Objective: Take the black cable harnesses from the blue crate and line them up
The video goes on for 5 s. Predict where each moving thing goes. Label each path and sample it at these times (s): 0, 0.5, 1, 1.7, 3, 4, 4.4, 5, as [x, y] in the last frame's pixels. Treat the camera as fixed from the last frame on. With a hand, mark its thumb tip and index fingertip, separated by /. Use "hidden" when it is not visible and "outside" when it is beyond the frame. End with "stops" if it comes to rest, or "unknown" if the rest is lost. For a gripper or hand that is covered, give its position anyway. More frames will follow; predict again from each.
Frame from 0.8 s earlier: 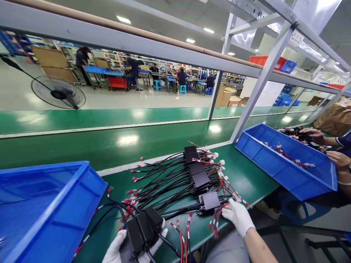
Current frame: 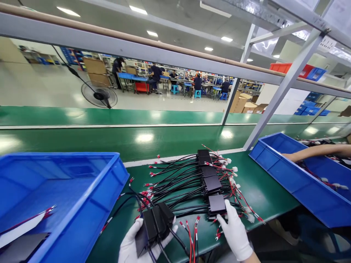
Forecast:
black cable harness: [167, 214] [170, 208] [175, 207] [210, 199] [217, 201] hidden hidden hidden
black cable harness: [159, 220] [163, 215] [164, 218] [162, 225] [189, 215] [217, 198] stops
black cable harness: [149, 227] [152, 225] [153, 232] [148, 239] [172, 231] [172, 235] [177, 231] [190, 229]
left hand: [148, 219]/[153, 212] [149, 215]/[159, 207] [148, 223]/[160, 212] [147, 230]/[165, 220] [170, 236]/[184, 208] [162, 238]/[178, 212] [169, 248]/[180, 212] [187, 252]/[187, 207]

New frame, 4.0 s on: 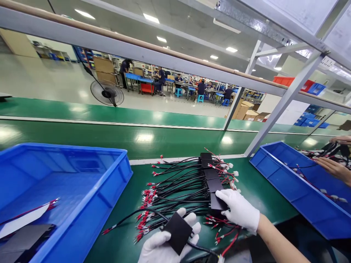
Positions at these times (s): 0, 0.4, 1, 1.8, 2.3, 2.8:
black cable harness: [178, 232] [183, 229] [194, 229] [197, 235] [184, 241] [183, 233]
left hand: [168, 235]/[183, 210] [175, 245]/[185, 211] [193, 250]/[192, 207] [198, 254]/[194, 210] [180, 258]/[180, 216] [165, 230]/[177, 205]
right hand: [227, 213]/[215, 194] [226, 210]/[221, 195] [229, 237]/[222, 223] [235, 235]/[227, 226] unknown

